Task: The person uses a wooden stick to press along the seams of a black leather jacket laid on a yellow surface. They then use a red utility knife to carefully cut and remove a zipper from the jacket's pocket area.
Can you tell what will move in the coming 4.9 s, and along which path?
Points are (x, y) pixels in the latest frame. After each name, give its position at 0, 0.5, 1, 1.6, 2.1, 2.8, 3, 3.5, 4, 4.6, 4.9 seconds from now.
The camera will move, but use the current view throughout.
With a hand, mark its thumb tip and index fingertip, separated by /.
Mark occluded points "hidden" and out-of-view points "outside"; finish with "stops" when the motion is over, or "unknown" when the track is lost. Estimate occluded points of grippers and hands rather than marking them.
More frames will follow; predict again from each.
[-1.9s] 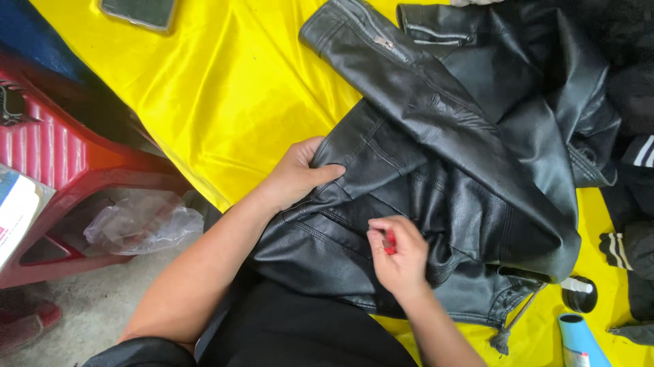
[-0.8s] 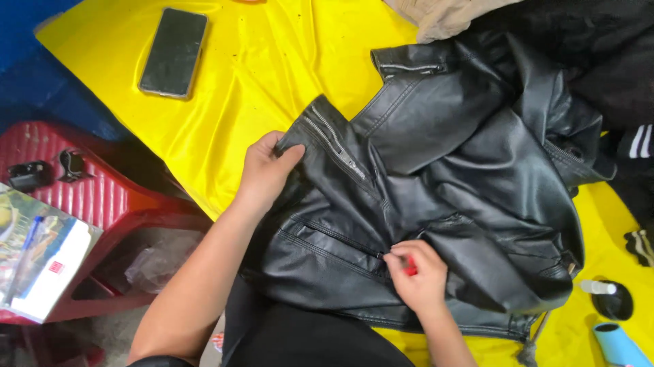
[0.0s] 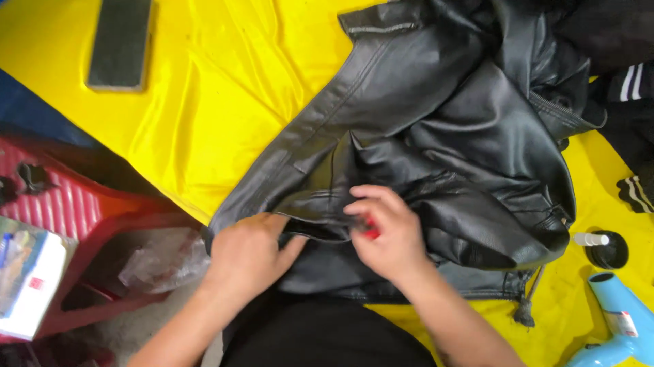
black leather jacket: (414, 153) (390, 172) (391, 168) (389, 168) (385, 168) (396, 168) (396, 167) (400, 164) (414, 161) (418, 158) (435, 162)
red thread snips: (370, 229) (381, 264) (364, 267) (365, 267) (361, 270) (365, 277) (394, 274) (405, 276) (395, 279) (444, 278) (427, 280)
left hand: (301, 243)/(284, 227) (295, 221)/(335, 213) (317, 255)/(325, 241) (320, 249)/(319, 265) (323, 253)/(335, 264) (352, 282)/(364, 266) (351, 292)/(366, 272) (358, 299)/(380, 276) (360, 301)/(371, 294) (346, 248)/(336, 255) (332, 197)/(321, 203)
right hand: (356, 225)/(349, 213) (370, 240)/(366, 249) (346, 247)/(351, 252) (361, 279)/(367, 244) (351, 273)/(354, 255) (354, 279)/(360, 262) (377, 284)/(392, 260) (367, 288)/(391, 239) (381, 283)/(383, 264) (415, 276)/(434, 249) (373, 288)/(409, 246)

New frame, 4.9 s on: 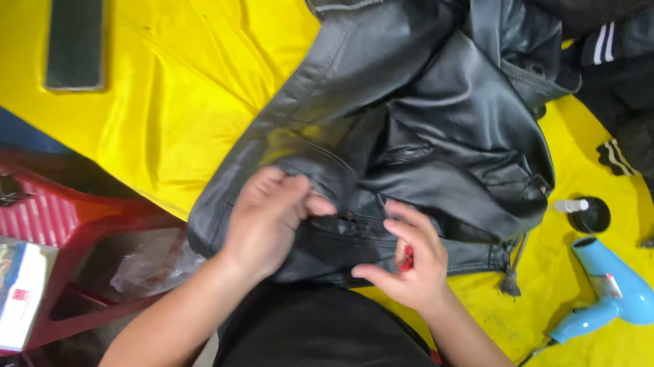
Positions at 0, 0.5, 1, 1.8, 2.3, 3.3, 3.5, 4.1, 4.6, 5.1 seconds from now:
black leather jacket: (404, 138) (405, 143) (425, 166) (434, 132) (424, 115) (437, 98) (430, 101) (420, 107) (440, 101) (448, 90)
red thread snips: (407, 257) (402, 215) (551, 120) (461, 126) (470, 108) (473, 104) (466, 108) (484, 118) (550, 117) (488, 114)
left hand: (303, 182)/(293, 188) (344, 240)/(351, 210) (445, 138)/(430, 132) (414, 50)/(415, 49) (436, 79)/(453, 64) (434, 81)/(469, 9) (433, 84)/(463, 1) (440, 101)/(494, 21) (462, 102)/(440, 98) (447, 95)/(445, 91)
right hand: (355, 270)/(387, 225) (369, 209)/(377, 202) (511, 111)/(515, 101) (429, 125)/(458, 92) (443, 107)/(468, 83) (445, 104)/(468, 80) (444, 101)/(458, 80) (428, 129)/(466, 79) (507, 92)/(532, 78) (465, 117)/(480, 79)

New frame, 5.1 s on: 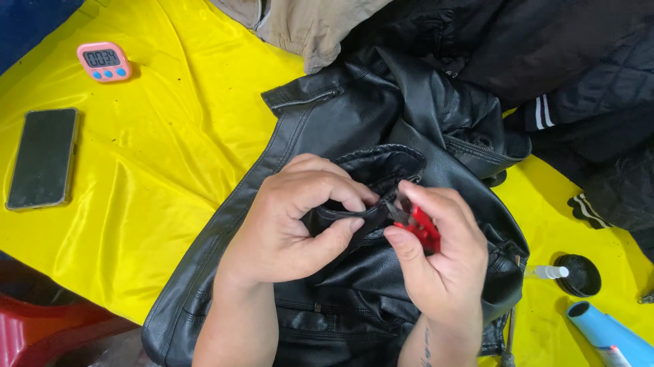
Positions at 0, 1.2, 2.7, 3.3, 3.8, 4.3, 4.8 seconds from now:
black leather jacket: (363, 214) (356, 214) (359, 213) (365, 212) (363, 213) (395, 244) (381, 284)
red thread snips: (417, 223) (416, 224) (425, 237) (420, 239) (474, 221) (471, 235) (456, 299)
left hand: (363, 218)/(359, 215) (362, 208)/(362, 208) (363, 235)/(351, 226) (367, 231)/(354, 223) (362, 211)/(358, 206) (408, 347)/(387, 341) (396, 330)/(385, 237)
right hand: (394, 229)/(405, 187) (385, 228)/(413, 178) (399, 239)/(406, 213) (391, 239)/(398, 213) (444, 238)/(459, 176) (425, 217)/(416, 209) (407, 283)/(393, 261)

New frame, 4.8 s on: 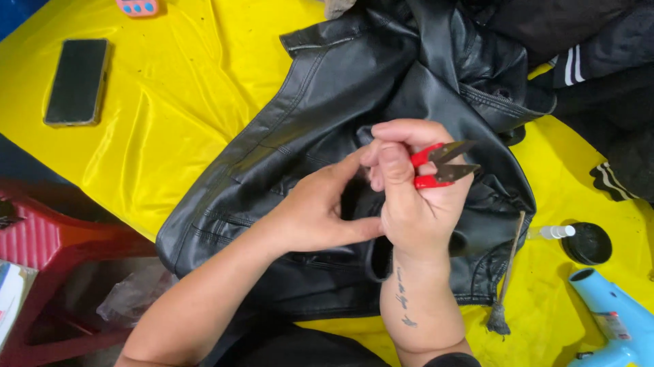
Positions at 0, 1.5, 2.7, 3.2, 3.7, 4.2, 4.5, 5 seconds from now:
black leather jacket: (373, 173) (353, 174) (364, 175) (351, 176) (361, 172) (367, 176) (372, 173) (367, 177)
red thread snips: (437, 166) (371, 175) (378, 151) (364, 162) (393, 148) (411, 141) (450, 146) (382, 173)
left hand: (386, 227)/(385, 147) (303, 194)/(314, 136) (269, 156)/(284, 166) (255, 148)/(263, 154) (270, 159)/(281, 164) (284, 171)/(284, 162) (329, 186)/(342, 195) (273, 161)/(291, 162)
right hand: (392, 145)/(383, 137) (340, 166)/(332, 150) (342, 144)/(340, 167) (306, 165)/(335, 144) (347, 145)/(338, 146) (384, 138)/(376, 130) (422, 138)/(412, 135) (347, 164)/(345, 183)

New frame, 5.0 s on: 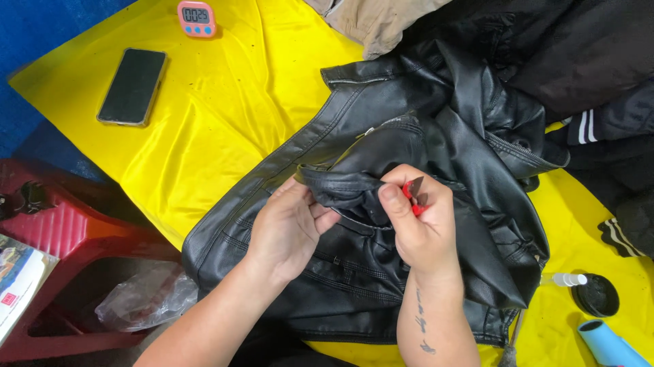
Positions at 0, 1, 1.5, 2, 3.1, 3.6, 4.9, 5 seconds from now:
black leather jacket: (396, 199) (390, 197) (392, 194) (394, 192) (402, 152) (401, 152) (445, 154) (448, 154)
red thread snips: (414, 196) (408, 205) (395, 215) (415, 199) (450, 161) (447, 159) (437, 150) (442, 151)
left hand: (308, 175)/(325, 178) (325, 213)/(338, 203) (355, 252)/(359, 197) (325, 161)/(324, 164) (404, 109)/(406, 110) (408, 119)/(410, 118) (399, 142)/(404, 139) (404, 145)/(407, 138)
right hand: (384, 184)/(378, 201) (374, 193)/(371, 199) (347, 206)/(350, 201) (363, 190)/(375, 169) (432, 158)/(450, 134) (429, 153)/(438, 135) (420, 150)/(429, 129) (427, 149)/(435, 131)

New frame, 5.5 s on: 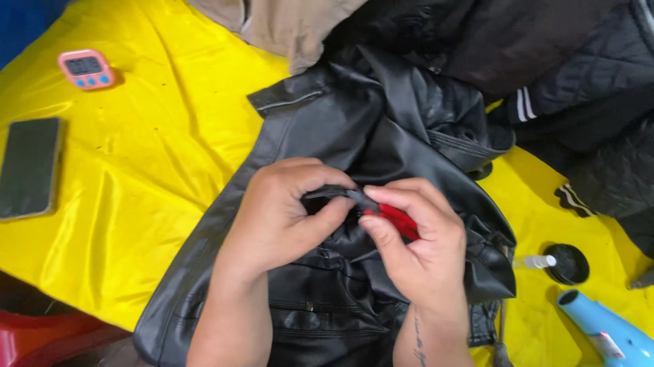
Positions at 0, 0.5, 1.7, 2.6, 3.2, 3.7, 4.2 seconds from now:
red thread snips: (386, 214) (400, 211) (400, 201) (394, 234) (392, 218) (404, 222) (393, 223)
left hand: (346, 199)/(355, 192) (336, 179)/(338, 174) (309, 155)/(307, 148) (354, 229)/(365, 188) (346, 198)/(345, 194) (342, 197)/(341, 194) (340, 196)/(339, 193)
right hand: (366, 214)/(368, 192) (380, 213)/(387, 186) (395, 213)/(404, 182) (356, 228)/(364, 217) (376, 226)/(380, 196) (382, 220)/(385, 204) (370, 230)/(380, 204)

